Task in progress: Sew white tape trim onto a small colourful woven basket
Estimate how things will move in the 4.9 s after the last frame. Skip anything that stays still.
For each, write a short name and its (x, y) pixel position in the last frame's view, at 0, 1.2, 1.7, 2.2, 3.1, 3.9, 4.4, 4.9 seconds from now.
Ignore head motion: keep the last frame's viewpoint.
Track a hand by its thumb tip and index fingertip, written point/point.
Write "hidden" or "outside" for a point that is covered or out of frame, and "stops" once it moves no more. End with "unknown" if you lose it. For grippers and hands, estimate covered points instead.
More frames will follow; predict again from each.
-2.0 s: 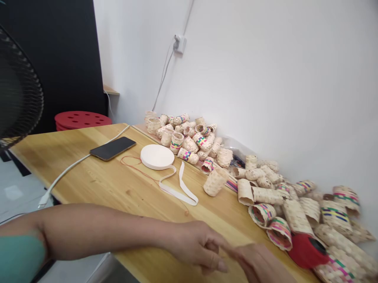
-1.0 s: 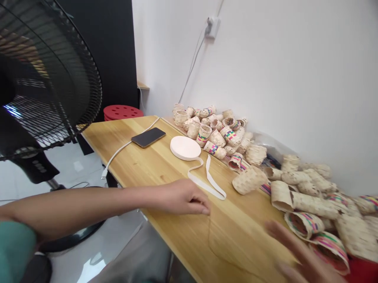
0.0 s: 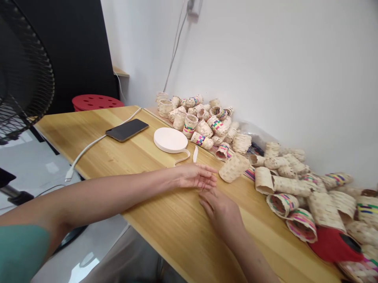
small woven basket with pink and blue band: (202, 141) (202, 141) (202, 141) (202, 141) hidden (218, 166) (230, 195) (290, 199)
white tape trailing from a roll: (184, 158) (184, 158) (184, 158) (204, 182) (189, 224) stops
needle with red thread: (207, 191) (268, 276) hidden hidden (322, 237) stops
left hand: (215, 178)/(217, 174) (291, 202)/(284, 163) (226, 176)/(233, 167) (205, 195)/(199, 186) unknown
right hand: (204, 199)/(199, 199) (292, 165)/(276, 150) unknown

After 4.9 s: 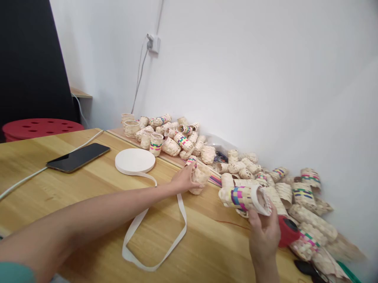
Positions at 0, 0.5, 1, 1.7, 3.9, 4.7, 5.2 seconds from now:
small woven basket with pink and blue band: (244, 197) (225, 203) (211, 207) (205, 202) (191, 194) (195, 194) (197, 193)
plain woven basket: (200, 178) (205, 169) stops
left hand: (202, 187)/(196, 162) (203, 173)/(202, 157) (212, 211)/(212, 215) (201, 215)/(201, 217) (182, 206)/(187, 209) (183, 205)/(184, 203) (184, 205)/(185, 207)
right hand: (248, 206)/(259, 193) (225, 208)/(241, 190) (206, 214)/(223, 191) (214, 220)/(209, 218) unknown

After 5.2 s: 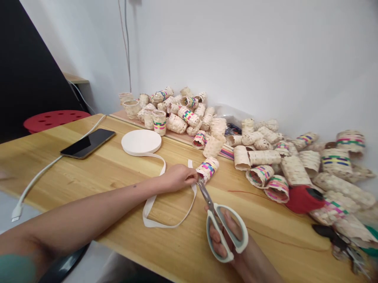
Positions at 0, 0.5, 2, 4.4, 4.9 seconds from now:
white-handled scissors: (219, 220) (217, 213) (211, 204) outside (279, 242)
right hand: (220, 215)/(209, 220) (218, 207)/(208, 212) (211, 199)/(203, 202) outside/(325, 282) (255, 203)/(250, 199)

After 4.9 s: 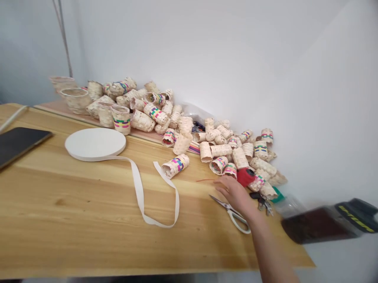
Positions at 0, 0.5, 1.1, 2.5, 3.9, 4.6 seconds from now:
small woven basket with pink and blue band: (175, 166) (175, 166) (178, 159) (161, 175) (184, 161) (189, 160)
white tape trailing from a roll: (143, 212) (143, 212) (143, 212) (143, 212) (143, 212) (144, 161)
needle with red thread: (208, 180) (219, 189) (218, 163) (172, 168) hidden hidden
right hand: (216, 186)/(213, 184) (195, 178)/(196, 183) (221, 160)/(217, 157) (185, 175)/(182, 175) (193, 168)/(195, 169) (200, 166)/(200, 168)

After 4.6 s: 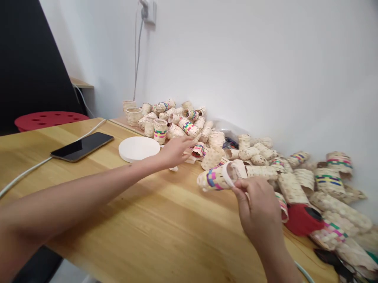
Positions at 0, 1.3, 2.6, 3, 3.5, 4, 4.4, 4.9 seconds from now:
small woven basket with pink and blue band: (221, 176) (201, 194) (198, 190) (198, 189) (198, 179) (199, 172) (200, 174) (197, 173)
needle with red thread: hidden (212, 193) (211, 186) (211, 186) (210, 187) (208, 188) (209, 187) (207, 186)
left hand: (189, 156)/(198, 150) (207, 193)/(205, 198) (201, 182)/(201, 186) (200, 181)/(200, 186) (200, 184)/(204, 187) (199, 186)/(204, 187) stops
right hand: (236, 185)/(236, 189) (215, 193)/(211, 194) (215, 191)/(212, 191) (216, 190)/(213, 191) (215, 191)/(210, 192) (213, 190)/(209, 196) (210, 189)/(208, 193) (212, 192)/(209, 184)

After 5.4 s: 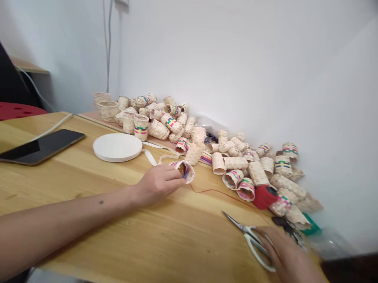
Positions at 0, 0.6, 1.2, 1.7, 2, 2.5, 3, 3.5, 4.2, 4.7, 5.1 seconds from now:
small woven basket with pink and blue band: (184, 171) (185, 177) (177, 204) (166, 212) (166, 214) (167, 213) (166, 212) (168, 210) (180, 165) (180, 167) (175, 178)
white-handled scissors: (250, 236) (239, 245) stops
needle with red thread: (210, 190) (191, 186) (204, 206) (234, 196) (193, 210) (200, 207) (207, 199) (223, 179) (198, 177) (198, 178) (188, 190)
left hand: (182, 182)/(185, 183) (185, 191)/(185, 192) (183, 206)/(186, 211) (177, 204)/(180, 207) (178, 205)/(180, 209) (177, 205)/(180, 209) (177, 204)/(181, 206) (176, 199)/(179, 200) (180, 176)/(183, 176) (181, 177)/(185, 177) (180, 171)/(183, 173)
right hand: (257, 234)/(253, 229) (192, 188)/(193, 194) (215, 152)/(221, 157) (280, 151)/(286, 155) (188, 204)/(185, 204) (196, 187)/(200, 195) (207, 172)/(210, 179) (251, 165)/(254, 170) (201, 174)/(202, 165) (198, 178)/(199, 184) (188, 192)/(185, 197)

